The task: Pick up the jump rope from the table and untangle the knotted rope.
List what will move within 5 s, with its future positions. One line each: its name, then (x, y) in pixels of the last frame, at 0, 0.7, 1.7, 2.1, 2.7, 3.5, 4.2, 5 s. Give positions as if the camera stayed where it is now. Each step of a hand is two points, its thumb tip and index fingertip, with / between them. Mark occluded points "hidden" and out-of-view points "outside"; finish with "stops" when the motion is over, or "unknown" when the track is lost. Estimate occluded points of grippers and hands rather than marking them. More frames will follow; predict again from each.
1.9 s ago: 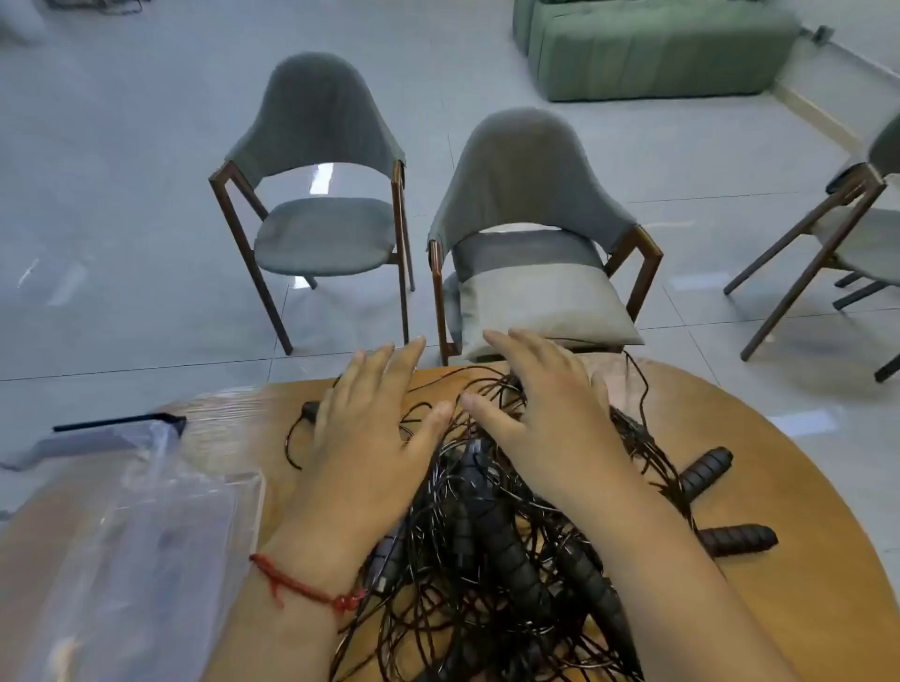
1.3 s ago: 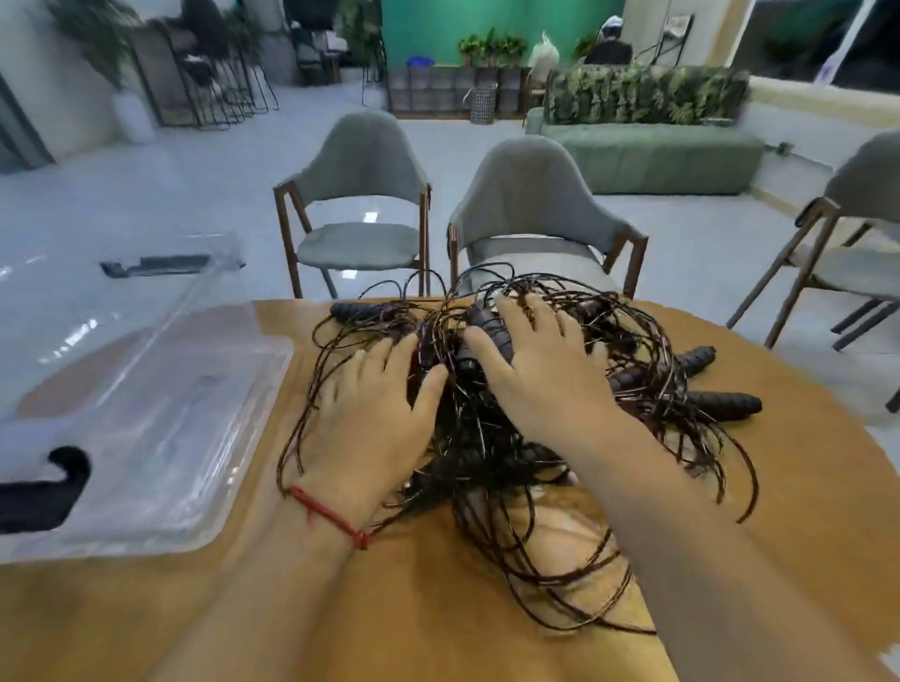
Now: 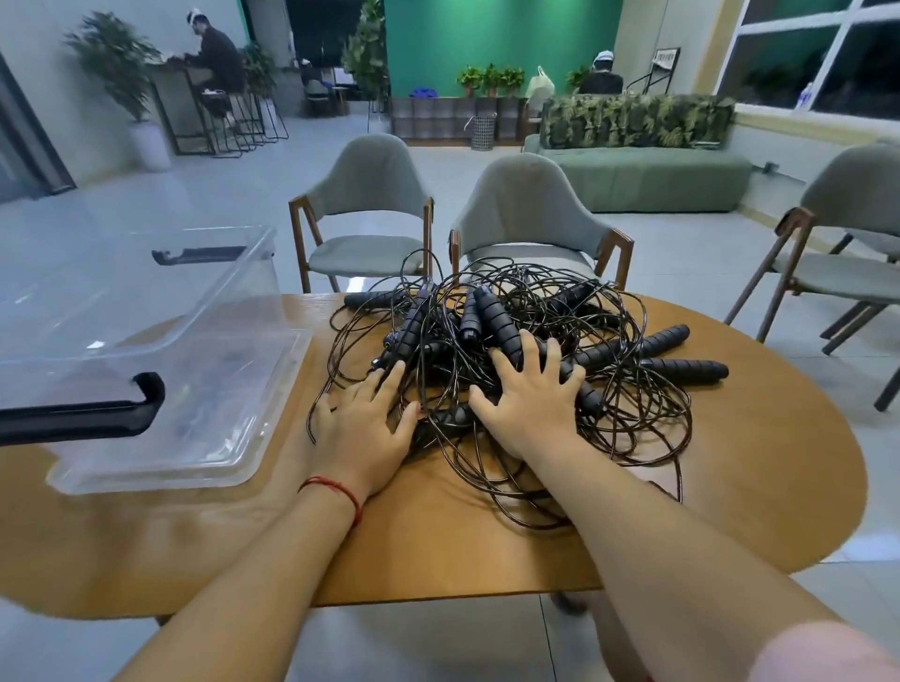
left hand: (411, 401)/(397, 360) (412, 466)/(398, 412) (413, 674)/(381, 565) (416, 672)/(387, 572) outside/(365, 640) outside outside outside
right hand: (474, 386)/(496, 353) (488, 445)/(512, 400) (520, 610)/(550, 522) (517, 598)/(542, 504) outside outside (675, 547)/(694, 491) outside

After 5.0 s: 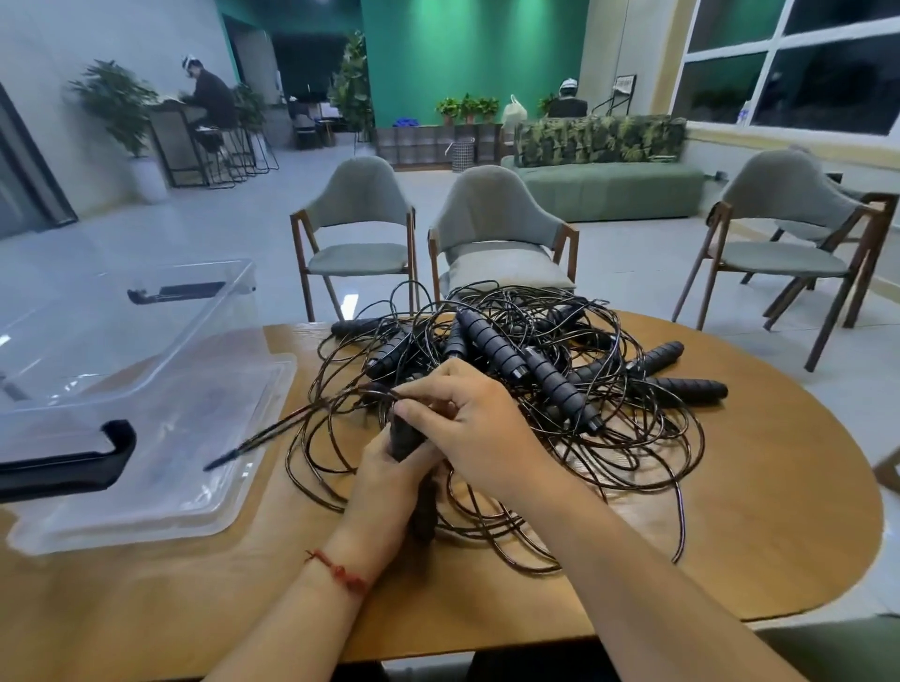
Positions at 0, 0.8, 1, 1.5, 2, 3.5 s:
black jump rope with ribbed foam handles: (413, 464) (417, 462) (408, 449) (345, 356) (331, 322) (255, 227)
left hand: (444, 431)/(447, 425) (462, 437)/(469, 422) (450, 436)/(449, 443) (389, 294)/(381, 329) (371, 255)/(375, 276) (290, 162)/(289, 160)
right hand: (403, 403)/(394, 390) (508, 372)/(479, 389) (523, 315)/(485, 322) (430, 391)/(430, 327) (453, 319)/(454, 316) (403, 380)/(382, 426)

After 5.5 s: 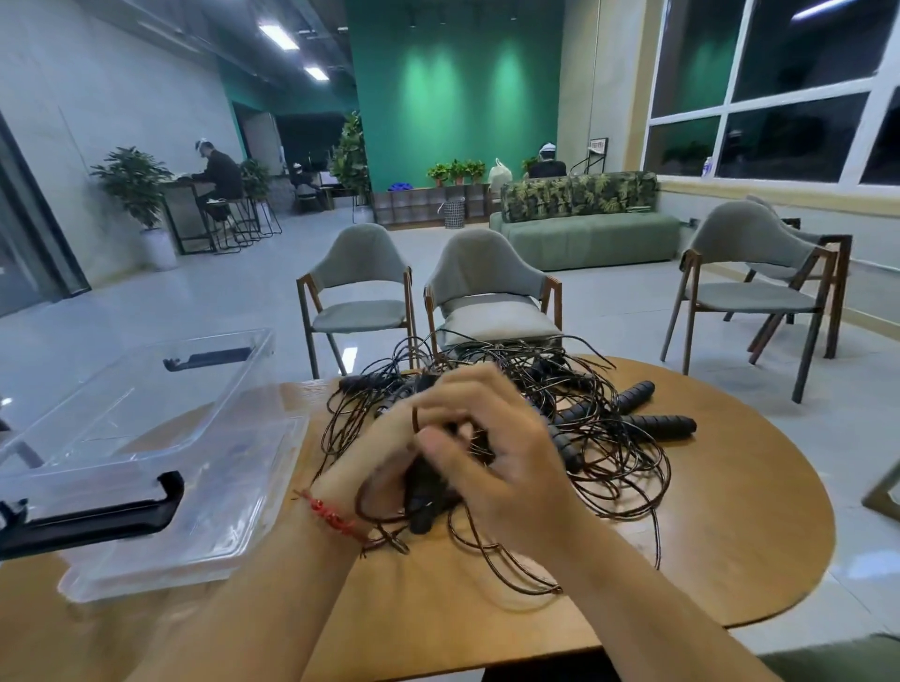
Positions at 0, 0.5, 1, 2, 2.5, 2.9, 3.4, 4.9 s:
black jump rope with ribbed foam handles: (429, 464) (316, 399) (314, 372) (405, 334) (388, 354) (385, 323) (300, 227) (427, 305)
right hand: (437, 414)/(424, 396) (500, 386)/(503, 395) (481, 370)/(490, 356) (411, 167)/(390, 160) (459, 407)/(446, 375) (479, 342)/(493, 327) (524, 289)/(517, 301) (444, 284)/(446, 290)

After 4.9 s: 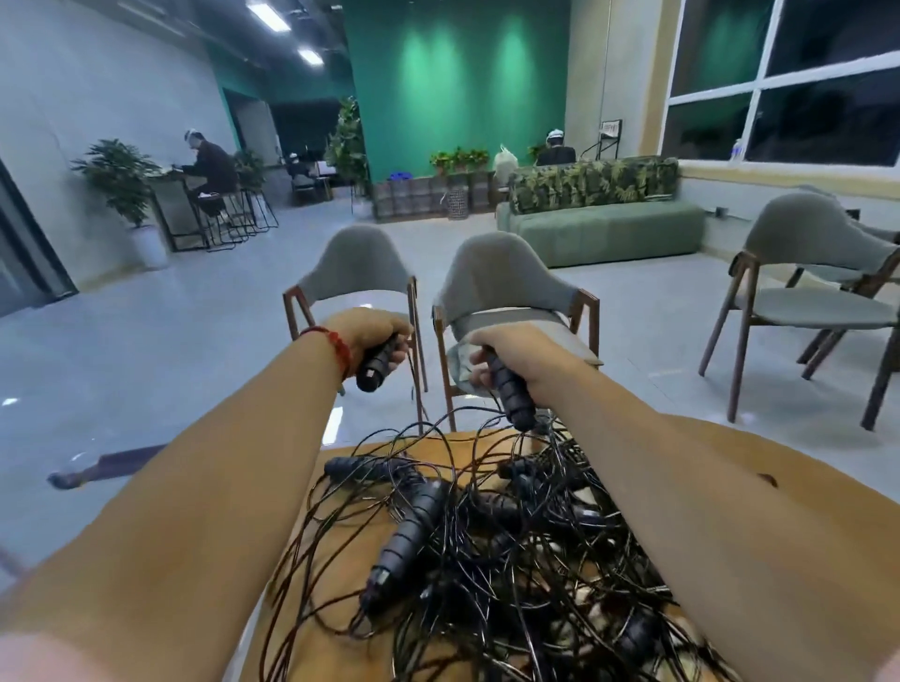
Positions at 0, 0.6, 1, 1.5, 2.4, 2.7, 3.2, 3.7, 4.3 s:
black jump rope with ribbed foam handles: (443, 373) (446, 347) outside outside (348, 477) (394, 372) (400, 401) (352, 389) (379, 405)
left hand: (408, 334)/(405, 343) (444, 269)/(452, 296) (483, 625)/(579, 617) outside (397, 496)/(391, 468) (425, 378)/(424, 374) (412, 400)/(429, 396) (383, 377)/(377, 373) (401, 406)/(403, 393)
right hand: (468, 342)/(472, 350) (472, 282)/(456, 291) (478, 539)/(433, 505) outside (480, 421)/(478, 471) (441, 378)/(455, 395) (419, 418)/(425, 417) (422, 409)/(440, 434) (445, 399)/(443, 352)

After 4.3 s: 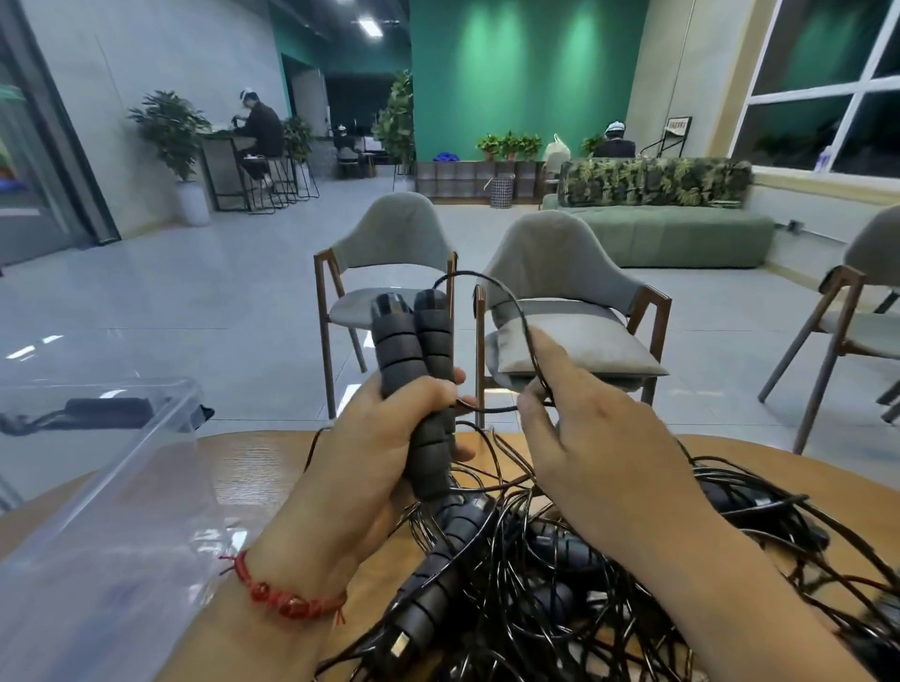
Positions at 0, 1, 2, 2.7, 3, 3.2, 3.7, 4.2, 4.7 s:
black jump rope with ribbed foam handles: (422, 387) (481, 502) (487, 395) (430, 348) (421, 358) (410, 360) (516, 431) (625, 562) (548, 450)
left hand: (453, 392)/(455, 373) (528, 484)/(518, 503) (478, 368)/(520, 420) (435, 326)/(456, 345) (433, 340)/(442, 354) (438, 341)/(436, 332) (533, 393)/(560, 362) (605, 625)/(638, 541) (553, 530)/(599, 443)
right hand: (521, 391)/(520, 323) (505, 399)/(484, 405) (590, 342)/(561, 297) (470, 434)/(469, 420) (468, 429)/(490, 455) (500, 433)/(536, 472) (564, 383)/(584, 396) (569, 460)/(597, 463) (539, 375)/(565, 415)

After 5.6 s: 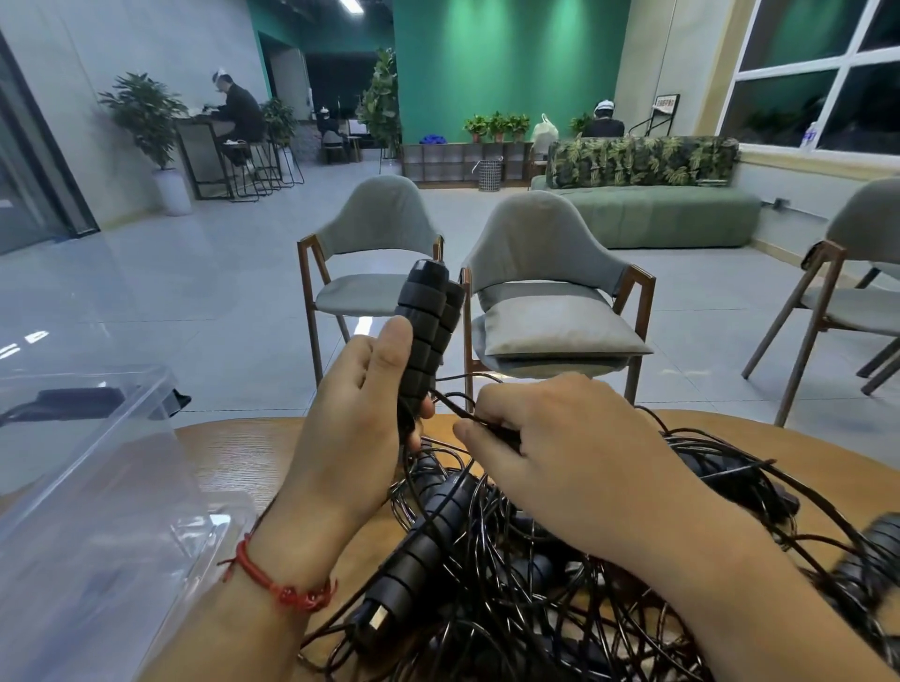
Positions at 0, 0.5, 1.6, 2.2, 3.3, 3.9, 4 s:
black jump rope with ribbed foam handles: (422, 352) (443, 375) (564, 504) (405, 309) (451, 377) (505, 498) (507, 498)
left hand: (397, 323)/(423, 359) (481, 388)/(461, 352) (526, 462)/(481, 504) (420, 315)/(424, 329) (486, 404)/(464, 341) (520, 550)/(540, 444) (523, 556)/(536, 411)
right hand: (455, 408)/(490, 435) (491, 374)/(525, 405) (547, 408)/(547, 402) (498, 369)/(471, 383) (487, 385)/(502, 397) (512, 446)/(540, 429) (523, 441)/(551, 421)

